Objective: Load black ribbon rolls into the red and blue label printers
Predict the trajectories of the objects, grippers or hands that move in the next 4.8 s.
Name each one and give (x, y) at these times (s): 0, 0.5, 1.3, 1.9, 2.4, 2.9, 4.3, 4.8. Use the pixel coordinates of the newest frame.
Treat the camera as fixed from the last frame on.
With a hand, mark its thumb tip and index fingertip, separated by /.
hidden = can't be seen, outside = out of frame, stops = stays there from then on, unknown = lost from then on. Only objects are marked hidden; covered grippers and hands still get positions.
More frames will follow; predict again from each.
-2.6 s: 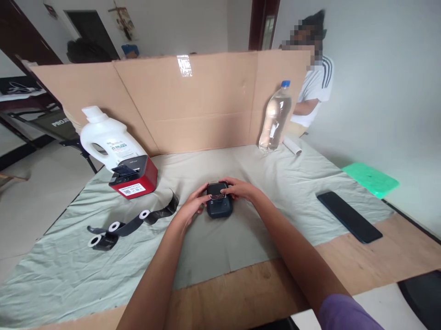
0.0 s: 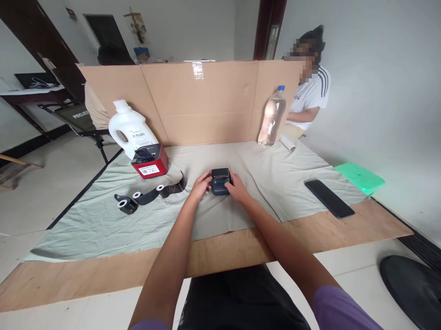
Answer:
dark blue label printer: (220, 182) (220, 176) (277, 153) (284, 151) stops
left hand: (213, 177)/(211, 170) (215, 178)/(217, 173) (224, 188)/(226, 180) (223, 189)/(226, 182) (223, 190)/(226, 183) (173, 180)/(178, 177) unknown
right hand: (226, 182)/(225, 173) (213, 189)/(227, 173) (271, 159)/(283, 151) (280, 157)/(293, 150) (280, 157)/(294, 151) (239, 170)/(246, 158) (172, 157)/(176, 150) (150, 172)/(155, 157)

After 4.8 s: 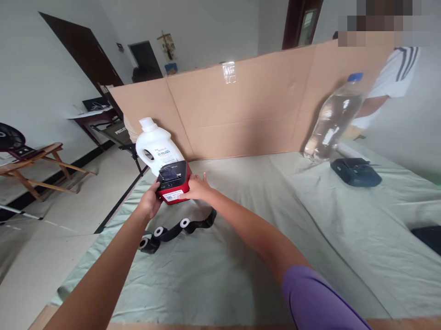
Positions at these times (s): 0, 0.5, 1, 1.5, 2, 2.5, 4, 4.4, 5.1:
red and black label printer: (174, 182) (250, 187) (261, 204) (261, 207) stops
left hand: (160, 182)/(164, 175) (228, 192)/(226, 174) (242, 214)/(240, 195) (244, 217)/(240, 199) (243, 217)/(241, 200) (243, 219)/(241, 204) (241, 216)/(242, 210) (240, 211)/(242, 215) (242, 214)/(244, 210)
right hand: (174, 199)/(179, 178) (248, 209)/(257, 174) (262, 226)/(270, 196) (261, 226)/(269, 195) (263, 226)/(280, 190) (267, 228)/(279, 197) (271, 226)/(273, 201) stops

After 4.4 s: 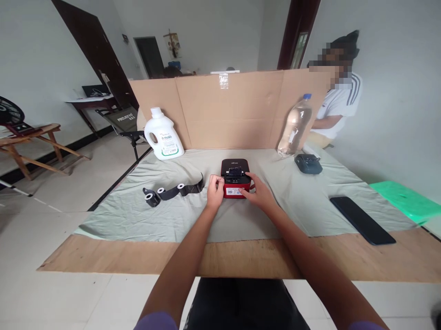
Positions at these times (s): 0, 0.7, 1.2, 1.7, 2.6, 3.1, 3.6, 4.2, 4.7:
black ribbon roll: (183, 189) (183, 189) (183, 189) (183, 189) (183, 189) (183, 189) (183, 189) (183, 183) (219, 166)
black ribbon roll: hidden hidden hidden (232, 175) (230, 165) (163, 199) (167, 202) stops
left hand: (221, 178)/(222, 182) (221, 178)/(224, 178) (222, 179)/(225, 177) (221, 180)/(225, 177) (220, 179)/(224, 176) (220, 179)/(224, 176) (220, 179)/(223, 176) (221, 179)/(224, 176) (221, 179)/(215, 170)
right hand: (241, 190)/(245, 173) (241, 189)/(246, 172) (243, 175)/(246, 162) (241, 163)/(238, 168) (234, 169)/(230, 167) (162, 202)/(161, 198) (166, 208)/(165, 198) (181, 187)/(183, 185) (219, 162)/(217, 162)

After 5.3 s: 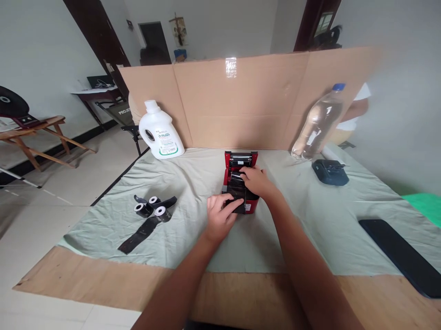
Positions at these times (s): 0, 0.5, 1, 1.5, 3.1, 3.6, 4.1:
red and black label printer: (240, 187) (239, 186) (240, 185) (241, 185) (241, 172) (241, 188) hidden
black ribbon roll: (238, 178) (237, 183) (239, 188) (240, 188) hidden (241, 188) hidden
right hand: (243, 175)/(239, 175) (246, 179)/(239, 182) (252, 160)/(254, 167) (250, 170)/(249, 176) (228, 173)/(223, 176) unknown

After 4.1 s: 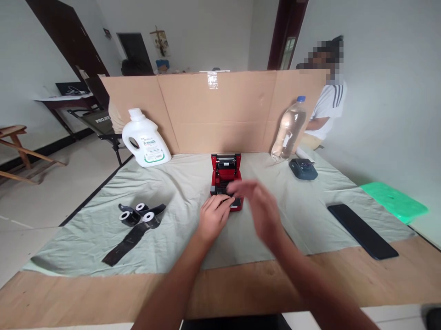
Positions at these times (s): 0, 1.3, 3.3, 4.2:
red and black label printer: hidden (228, 188) (151, 171) (153, 172)
right hand: (237, 208)/(212, 194) (240, 181)/(240, 170) (154, 180)/(162, 163) (297, 173)/(313, 168)

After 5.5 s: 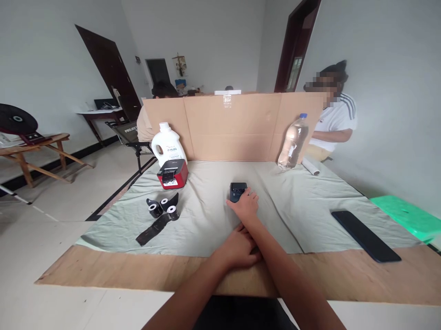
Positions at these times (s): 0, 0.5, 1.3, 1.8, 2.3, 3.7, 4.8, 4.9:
left hand: (265, 258)/(270, 243) (231, 187)/(229, 188) (230, 192)/(227, 194) (230, 191)/(225, 194) (230, 191)/(226, 195) (230, 184)/(232, 183) (239, 191)/(242, 188) (239, 190)/(241, 187)
right hand: (228, 200)/(248, 188) (236, 206)/(245, 185) stops

